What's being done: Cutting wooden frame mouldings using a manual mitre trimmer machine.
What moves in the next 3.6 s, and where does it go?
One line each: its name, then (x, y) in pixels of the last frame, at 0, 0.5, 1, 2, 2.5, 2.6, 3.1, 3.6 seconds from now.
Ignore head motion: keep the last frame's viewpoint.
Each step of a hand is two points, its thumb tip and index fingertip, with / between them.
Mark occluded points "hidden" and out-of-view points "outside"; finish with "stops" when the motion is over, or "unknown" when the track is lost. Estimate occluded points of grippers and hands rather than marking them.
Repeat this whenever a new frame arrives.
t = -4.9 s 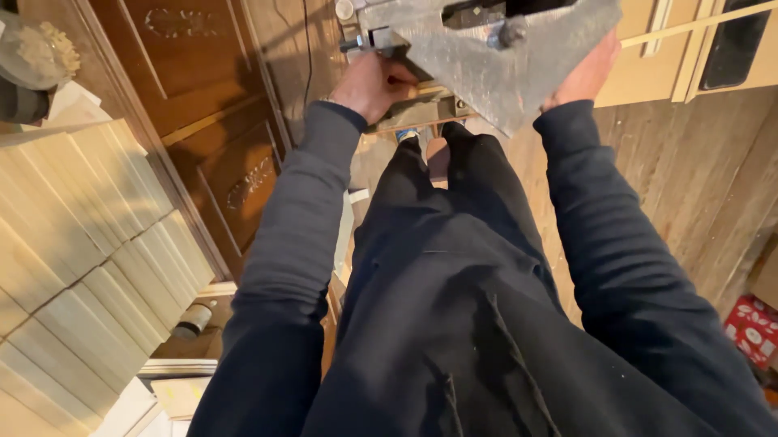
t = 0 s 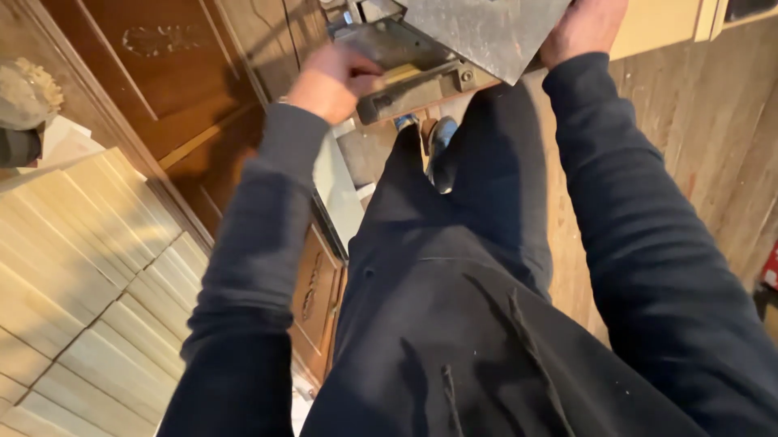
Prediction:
short wooden moulding piece: (391, 76) (339, 108) (367, 148) (669, 107) outside outside (765, 88) (690, 101)
short wooden moulding piece: hidden hidden hidden (672, 101) outside outside outside outside
left hand: (379, 82)/(378, 70) (333, 92)/(344, 83) (346, 134)/(369, 122) (677, 130)/(669, 93) outside outside outside (702, 49)/(699, 77)

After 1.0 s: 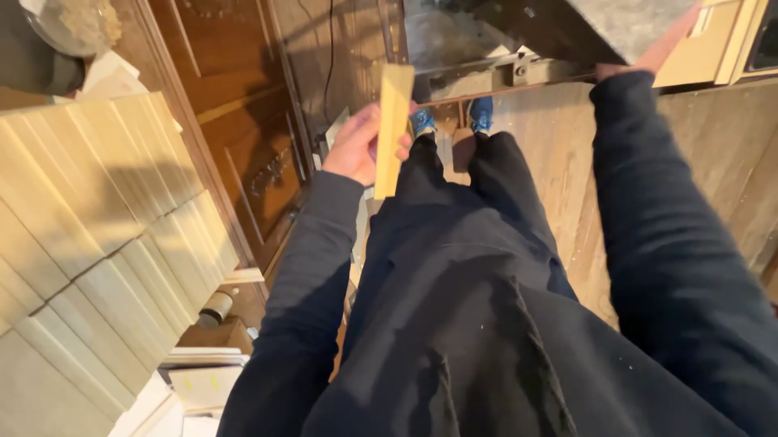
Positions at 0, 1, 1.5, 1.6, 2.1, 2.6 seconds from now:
short wooden moulding piece: (393, 130) (686, 125) outside outside (775, 116) (705, 123)
short wooden moulding piece: hidden (688, 121) outside outside outside outside
left hand: (376, 112)/(399, 106) (691, 148)/(687, 112) outside outside outside (721, 77)/(714, 103)
right hand: (626, 36)/(623, 32) (670, 141)/(657, 106) (742, 150)/(689, 155) (764, 150)/(705, 158) outside/(772, 137) outside

